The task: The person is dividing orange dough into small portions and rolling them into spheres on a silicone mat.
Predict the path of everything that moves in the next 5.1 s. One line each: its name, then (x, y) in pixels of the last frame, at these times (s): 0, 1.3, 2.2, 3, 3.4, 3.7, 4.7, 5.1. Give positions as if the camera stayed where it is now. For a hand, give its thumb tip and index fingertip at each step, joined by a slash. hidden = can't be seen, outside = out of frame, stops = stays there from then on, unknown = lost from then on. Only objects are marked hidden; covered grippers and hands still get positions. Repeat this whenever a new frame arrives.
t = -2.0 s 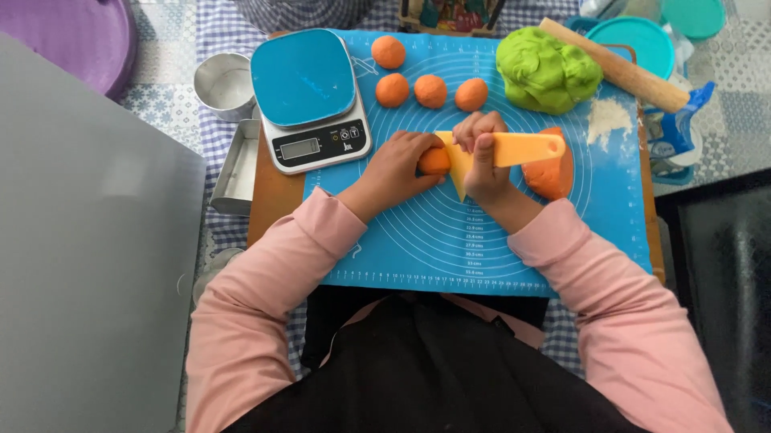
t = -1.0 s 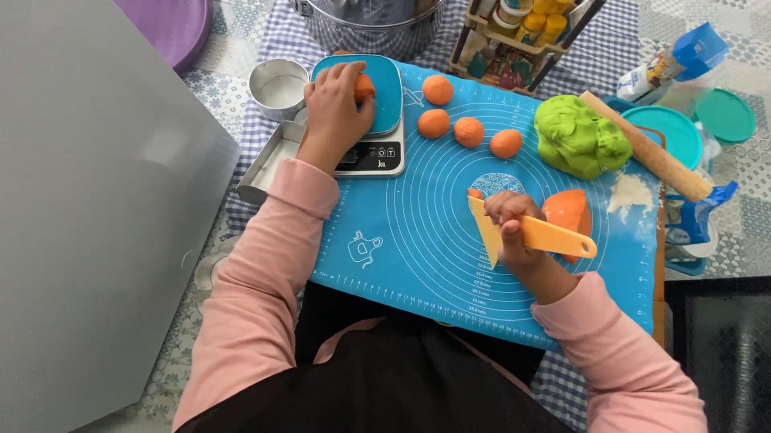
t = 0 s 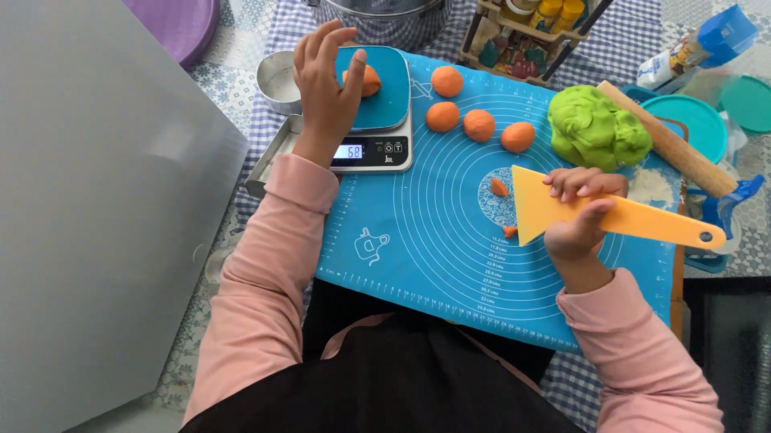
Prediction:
small orange dough portion: (363, 81) (368, 82) (465, 175) (481, 191) (483, 194) (467, 171) stops
yellow plastic dough scraper: (593, 212) (671, 203) (630, 183) (551, 213) (541, 241) (636, 204) (680, 164) (671, 158)
left hand: (359, 54)/(356, 37) (373, 92)/(370, 61) (475, 188)/(488, 163) (485, 202)/(492, 186) (487, 200)/(489, 185) (476, 180)/(477, 162) (472, 175)/(474, 163) (478, 173)/(458, 173)
right hand: (607, 202)/(585, 193) (697, 193)/(668, 174) (660, 166)/(642, 157) (544, 202)/(545, 194) (533, 225)/(527, 223) (669, 214)/(651, 171) (738, 129)/outside (706, 132)/outside

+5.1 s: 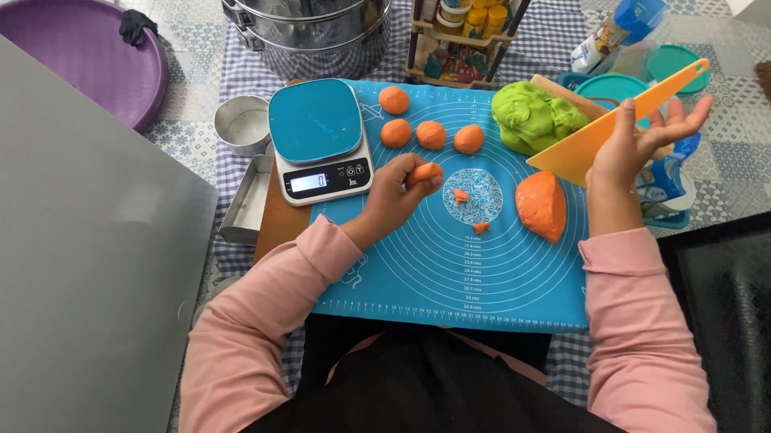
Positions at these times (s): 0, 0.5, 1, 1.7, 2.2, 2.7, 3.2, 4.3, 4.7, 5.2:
small orange dough portion: (425, 176) (443, 187) (437, 204) (429, 213) (433, 211) (427, 208) (435, 221) (437, 232) (434, 223) (432, 213)
left hand: (438, 179)/(419, 182) (448, 190)/(449, 181) (443, 183)/(449, 178) (432, 176)/(425, 222) (442, 178)/(449, 190) (453, 190)/(447, 202) (443, 192)/(455, 197) (456, 205)/(469, 223) (458, 213)/(464, 220) (423, 197)/(444, 154)
right hand: (632, 104)/(707, 101) (434, 218)/(474, 150) (427, 220)/(444, 214) (420, 225)/(437, 225) (428, 212)/(440, 216) (423, 219)/(446, 230) (430, 236)/(444, 214) (436, 224)/(449, 183) (458, 204)/(455, 185) (443, 217)/(442, 188)

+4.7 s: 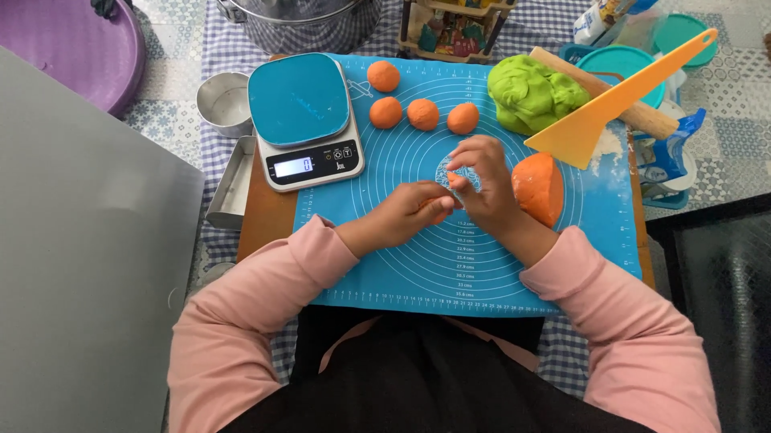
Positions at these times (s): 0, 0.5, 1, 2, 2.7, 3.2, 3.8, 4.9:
small orange dough portion: (426, 211) (424, 199) (433, 212) (419, 192) (425, 197) (424, 200) (415, 187) (421, 180)
left hand: (451, 200)/(458, 206) (415, 183)/(437, 137) (464, 224)/(469, 187) (418, 180)/(416, 134) (447, 194)/(445, 139) (432, 166)/(446, 193) (437, 174)/(438, 184) (418, 152)/(440, 162)
right hand: (451, 190)/(449, 169) (435, 204)/(435, 173) (433, 206)/(451, 170) (434, 201)/(428, 145) (436, 200)/(435, 188) (430, 201)/(444, 177) (446, 173)/(446, 174) (446, 172)/(444, 173)

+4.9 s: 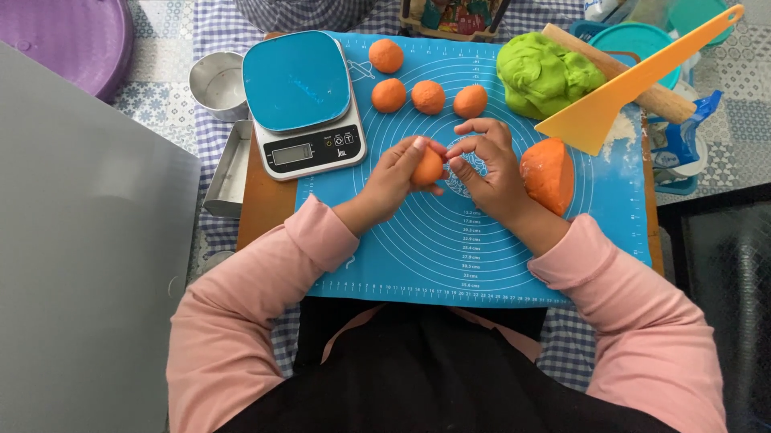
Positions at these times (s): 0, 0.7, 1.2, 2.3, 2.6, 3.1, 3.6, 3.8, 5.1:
small orange dough portion: (425, 167) (433, 167) (440, 168) (440, 171) (437, 171) (443, 168) (439, 191) (448, 172) (438, 176)
left hand: (423, 138)/(445, 148) (427, 142)/(449, 142) (428, 161)/(427, 115) (458, 177)/(461, 162) (453, 169)/(455, 170) (453, 169)/(459, 157) (439, 162)/(439, 208) (455, 182)/(461, 163) (446, 162)/(460, 173)
right hand: (453, 159)/(450, 160) (453, 159)/(450, 159) (456, 167)/(431, 149) (441, 181)/(444, 161) (447, 178)/(440, 150) (460, 159)/(453, 155) (444, 181)/(447, 177) (465, 161)/(468, 171) (442, 182)/(442, 167)

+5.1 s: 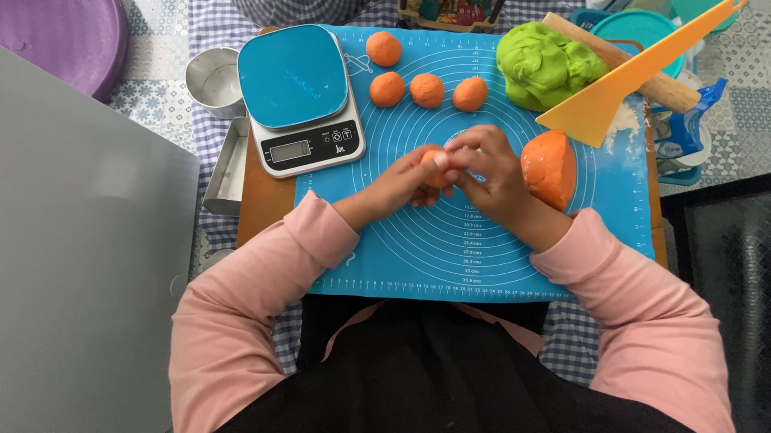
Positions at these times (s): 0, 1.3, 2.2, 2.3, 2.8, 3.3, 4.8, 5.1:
small orange dough portion: (437, 170) (441, 180) (436, 178) (436, 178) (447, 191) (436, 185) (425, 170) (429, 166)
left hand: (445, 155)/(459, 166) (438, 163)/(463, 163) (435, 158)/(457, 162) (437, 159)/(461, 162) (457, 173)/(471, 186) (434, 170)/(464, 153) (424, 140)/(447, 129) (424, 150)/(453, 135)
right hand: (442, 176)/(442, 160) (470, 164)/(447, 139) (440, 192)/(438, 142) (442, 185)/(445, 137) (470, 161)/(452, 128) (459, 162)/(450, 130) (435, 187)/(433, 144) (442, 176)/(446, 137)

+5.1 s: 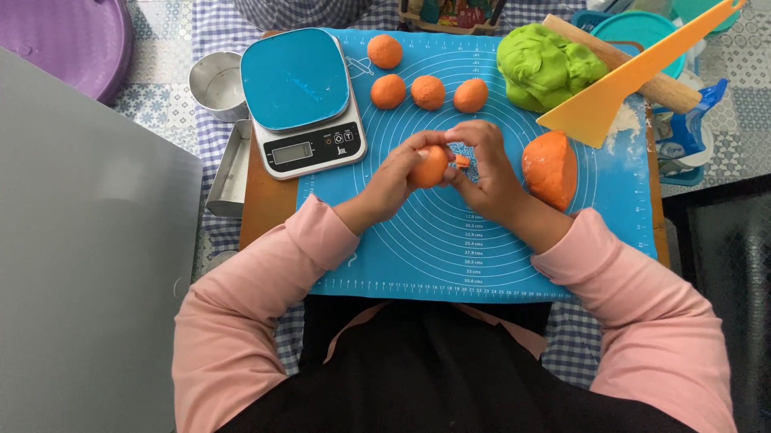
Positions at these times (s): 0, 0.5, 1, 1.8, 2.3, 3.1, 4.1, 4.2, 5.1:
small orange dough portion: (429, 166) (426, 169) (441, 183) (439, 192) (426, 177) (438, 176) (442, 157) (442, 159) (445, 173)
left hand: (424, 151)/(453, 136) (426, 152)/(455, 137) (461, 185)/(463, 176) (443, 168)/(467, 158) (433, 157)/(445, 146) (431, 156)/(438, 116) (445, 155)/(450, 136) (445, 157)/(452, 140) (444, 160)/(463, 153)
right hand: (442, 176)/(446, 138) (437, 179)/(435, 155) (443, 176)/(445, 173) (474, 159)/(460, 138) (446, 181)/(442, 148) (441, 180)/(446, 173) (453, 157)/(463, 145) (450, 165)/(448, 133) (451, 177)/(447, 159)

